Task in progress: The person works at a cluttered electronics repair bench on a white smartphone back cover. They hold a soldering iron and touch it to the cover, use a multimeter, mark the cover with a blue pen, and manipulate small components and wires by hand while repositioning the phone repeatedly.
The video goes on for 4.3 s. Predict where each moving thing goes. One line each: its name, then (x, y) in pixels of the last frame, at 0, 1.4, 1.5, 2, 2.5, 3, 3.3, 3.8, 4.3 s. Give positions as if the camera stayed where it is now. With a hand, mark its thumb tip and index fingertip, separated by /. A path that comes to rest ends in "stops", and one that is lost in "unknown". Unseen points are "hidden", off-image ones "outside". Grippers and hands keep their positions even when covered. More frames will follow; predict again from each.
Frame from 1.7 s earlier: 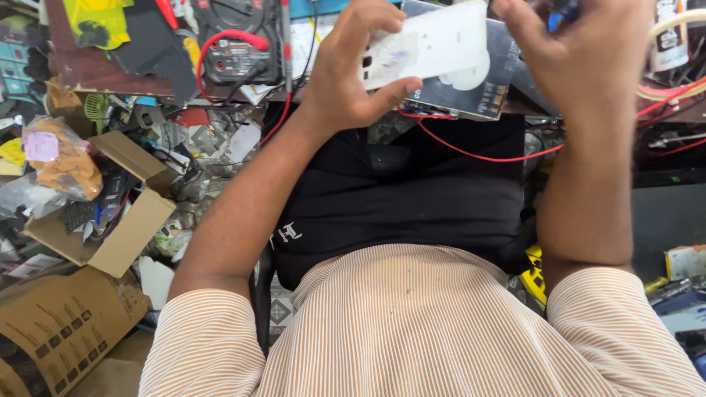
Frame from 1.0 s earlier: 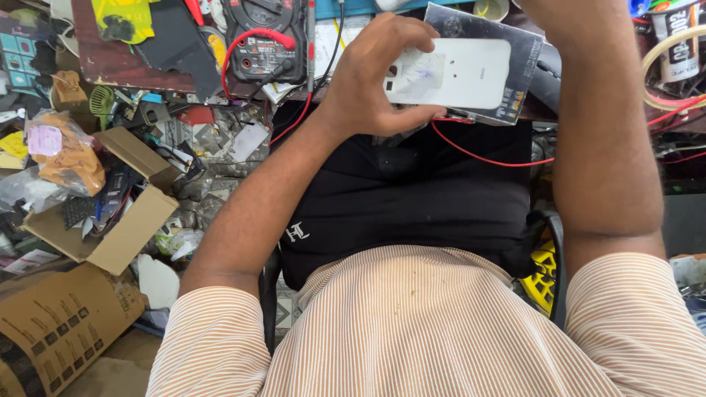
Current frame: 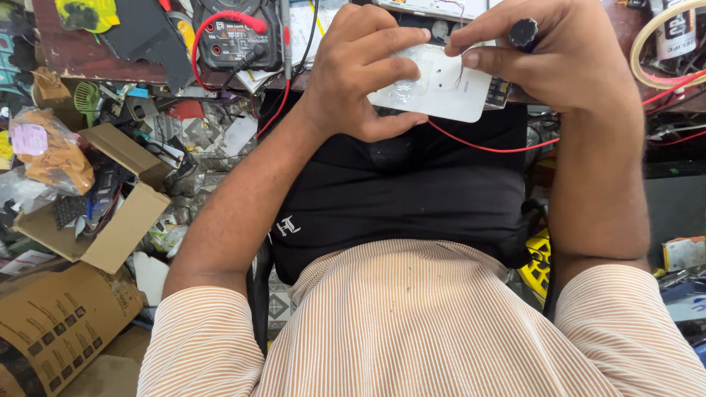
blue screwdriver with black cap: (523, 34) (512, 31) (512, 31) (508, 39) (506, 42) (491, 69) (486, 78) (477, 85) hidden
left hand: (414, 117)/(407, 76) (417, 104)/(402, 69) (417, 104)/(404, 69) stops
right hand: (467, 55)/(464, 39) (464, 38)/(482, 30) (462, 38)/(481, 28) (455, 36)/(482, 34) (466, 33)/(482, 36) (488, 59)/(458, 50) (476, 72)/(460, 59) (479, 71)/(466, 62) (471, 70)/(448, 57)

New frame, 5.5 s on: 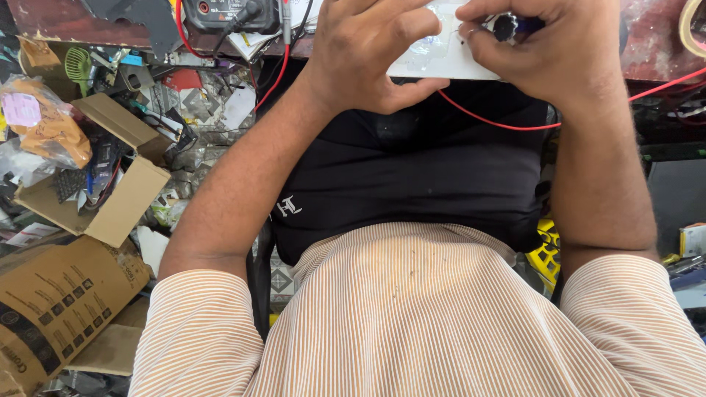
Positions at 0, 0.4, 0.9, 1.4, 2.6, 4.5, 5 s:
white phone back cover: (443, 42) (442, 41) (440, 41) (438, 42) (442, 42) (448, 55) (450, 29)
blue screwdriver with black cap: (516, 26) (519, 18) (506, 28) (482, 40) (505, 58) (489, 67) (530, 25)
left hand: (425, 80)/(422, 29) (432, 78)/(424, 33) (425, 79)/(423, 33) (424, 80)/(421, 32) (426, 76)/(424, 30) (451, 82)/(464, 4) unknown
right hand: (475, 28)/(476, 19) (491, 25)/(493, 14) (495, 31)/(503, 16) (482, 39)/(489, 21) (514, 46)/(493, 25) (498, 37)/(490, 38) (525, 24)/(530, 12)

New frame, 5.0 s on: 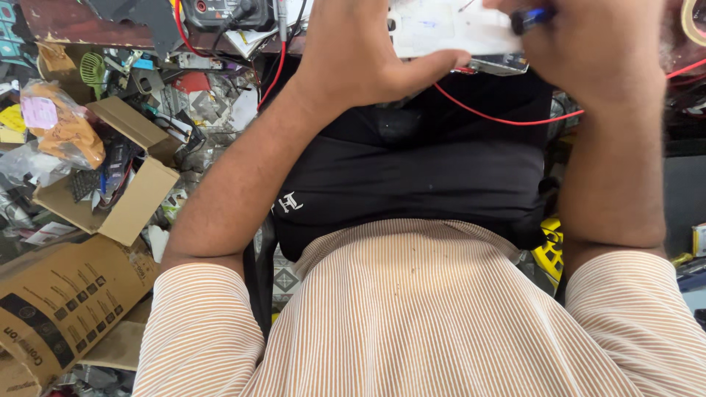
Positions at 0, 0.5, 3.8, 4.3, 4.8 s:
white phone back cover: (450, 24) (440, 6) (445, 20) (446, 20) (452, 21)
blue screwdriver with black cap: (532, 19) (504, 36) hidden hidden hidden
right hand: (527, 18)/(531, 5) (471, 30)/(491, 18) unknown

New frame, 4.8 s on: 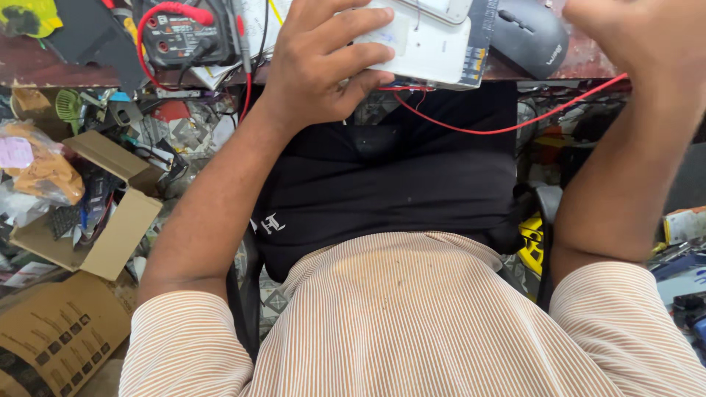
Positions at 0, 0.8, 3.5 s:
left hand: (383, 82)/(377, 57) (392, 71)/(384, 49) (392, 71)/(385, 45)
right hand: (580, 14)/(583, 3) (450, 31)/(444, 21) (452, 78)/(461, 50)

